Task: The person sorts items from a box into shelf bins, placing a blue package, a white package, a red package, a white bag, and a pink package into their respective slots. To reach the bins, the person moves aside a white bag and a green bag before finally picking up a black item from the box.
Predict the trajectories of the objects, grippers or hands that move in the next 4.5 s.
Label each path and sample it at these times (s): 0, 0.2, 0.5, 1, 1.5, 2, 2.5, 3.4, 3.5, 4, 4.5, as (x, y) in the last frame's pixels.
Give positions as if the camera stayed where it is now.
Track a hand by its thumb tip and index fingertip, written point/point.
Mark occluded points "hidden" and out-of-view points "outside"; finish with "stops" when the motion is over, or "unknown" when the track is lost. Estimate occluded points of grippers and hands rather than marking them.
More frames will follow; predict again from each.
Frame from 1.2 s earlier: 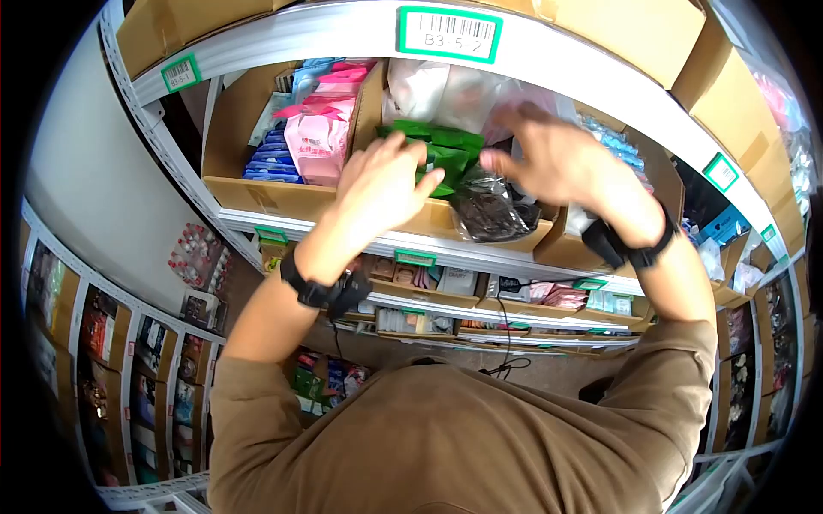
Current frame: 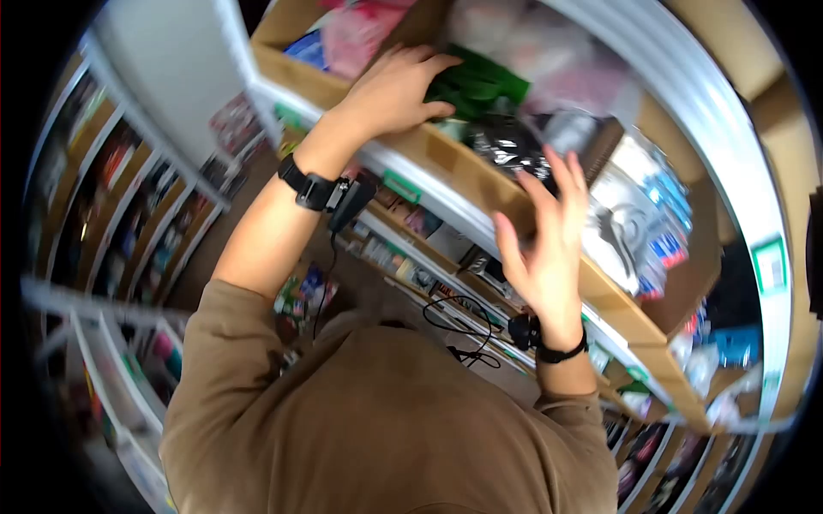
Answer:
green plastic bag: (473, 85) (446, 82) stops
long black item in clear wrapper: hidden hidden hidden hidden (308, 309) (315, 318) (253, 272) (180, 242) (175, 239) (174, 210) (135, 217)
black item in clear wrapper with white label: hidden hidden hidden hidden hidden hidden (256, 294) (161, 211) (159, 195) (169, 140) (230, 169)
left hand: (444, 98)/(452, 59) (309, 175)/(309, 162) (224, 269)/(227, 270) (260, 296)/(261, 298) (303, 316)/(300, 318) (304, 325)/(305, 326) (255, 282)/(258, 289) (112, 225)/(141, 202) (119, 228)/(140, 213) (172, 224)/(172, 221) (120, 207)/(128, 201)
right hand: (506, 212)/(522, 174) (449, 268)/(452, 254) (326, 266)/(321, 260) (286, 260)/(289, 259) (332, 284)/(340, 280) (333, 282)/(338, 278) (300, 266)/(305, 264) (179, 224)/(170, 201) (171, 208)/(164, 190) (159, 154)/(158, 156) (219, 173)/(222, 167)

